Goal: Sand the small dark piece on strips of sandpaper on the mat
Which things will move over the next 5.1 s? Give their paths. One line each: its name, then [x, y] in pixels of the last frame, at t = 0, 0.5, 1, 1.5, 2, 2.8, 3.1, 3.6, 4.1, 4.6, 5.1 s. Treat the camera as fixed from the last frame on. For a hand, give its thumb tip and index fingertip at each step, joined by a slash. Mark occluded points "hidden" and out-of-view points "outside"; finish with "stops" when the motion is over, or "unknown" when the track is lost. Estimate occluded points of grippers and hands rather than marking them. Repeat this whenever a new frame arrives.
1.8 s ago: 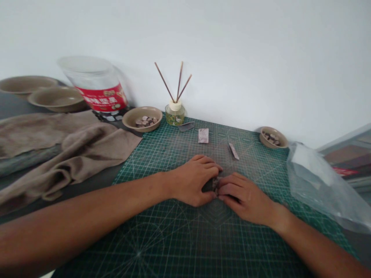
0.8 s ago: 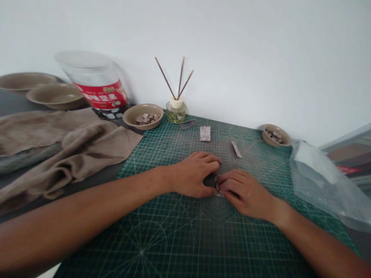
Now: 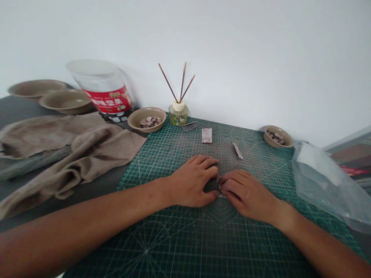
small dark piece: [220, 185] [225, 184] [220, 183] [226, 179] [220, 186] [221, 177] [220, 181] [225, 191] [219, 186] [224, 190] [221, 177]

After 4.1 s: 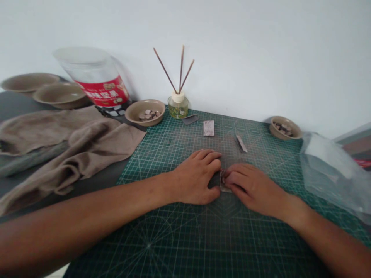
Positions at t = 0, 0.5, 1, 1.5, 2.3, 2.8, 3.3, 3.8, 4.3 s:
small dark piece: [224, 180] [229, 184] [225, 171] [230, 182] [223, 179] [232, 181] [224, 182] [230, 174] [223, 184]

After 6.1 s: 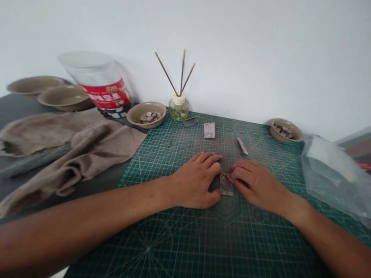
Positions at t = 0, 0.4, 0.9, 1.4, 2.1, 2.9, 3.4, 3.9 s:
small dark piece: [228, 175] [231, 178] [226, 186] [224, 186] [223, 183] [227, 177] [231, 183] [223, 186]
right hand: [233, 184]/[230, 187] [234, 186]/[232, 189] [232, 194]/[229, 197] [231, 190]/[227, 192] [229, 188]/[227, 189] [232, 184]/[231, 187] [232, 188]/[231, 191] [230, 188]/[229, 190]

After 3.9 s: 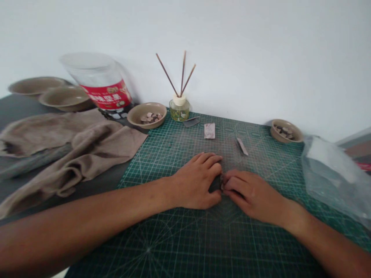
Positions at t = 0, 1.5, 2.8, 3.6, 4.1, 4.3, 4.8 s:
small dark piece: [223, 185] [224, 182] [231, 184] [231, 178] [224, 183] [231, 182] [223, 185]
right hand: [230, 187]/[228, 190] [231, 185]/[230, 188] [234, 189]/[232, 193] [235, 182]/[235, 185] [231, 187]/[230, 190] stops

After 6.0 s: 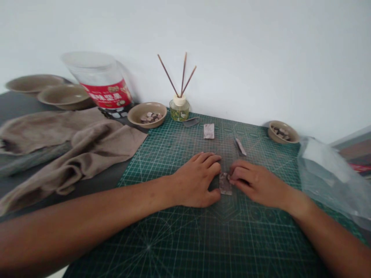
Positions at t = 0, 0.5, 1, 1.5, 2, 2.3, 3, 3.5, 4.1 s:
small dark piece: [229, 177] [224, 188] [226, 176] [226, 189] [229, 175] [226, 174] [230, 176] [235, 180] hidden
left hand: [218, 192]/[219, 176] [219, 193]/[219, 177] [219, 192]/[219, 176] [219, 193]/[220, 177] [219, 193]/[220, 176] [219, 192]/[219, 176] [218, 192]/[219, 176] [235, 196]/[230, 171] [226, 190]/[240, 180]
right hand: [233, 185]/[231, 189] [230, 189]/[229, 193] [230, 185]/[229, 188] [231, 188]/[230, 192] [232, 186]/[232, 189] [232, 184]/[231, 187] [232, 183]/[232, 186] [240, 180]/[243, 186] [237, 184]/[232, 184]

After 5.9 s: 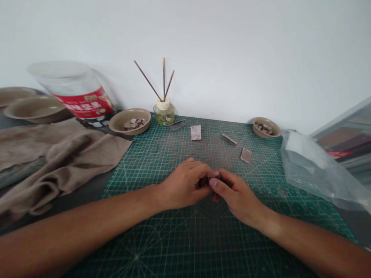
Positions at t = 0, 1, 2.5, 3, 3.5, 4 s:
small dark piece: hidden [214, 180] hidden [217, 182] [221, 182] [223, 166]
pale rectangular sandpaper piece: [196, 133] [196, 133] [196, 133] [196, 133] [199, 133] [208, 180]
left hand: [212, 184]/[215, 178] [218, 189]/[217, 175] [223, 177]/[216, 180] [219, 168]/[218, 175] [200, 138]/[205, 133] [206, 194]/[212, 171]
right hand: [209, 180]/[208, 187] [220, 177]/[210, 181] [220, 176]/[209, 175] [222, 181]/[213, 176] [224, 178]/[217, 175] [230, 165]/[222, 163]

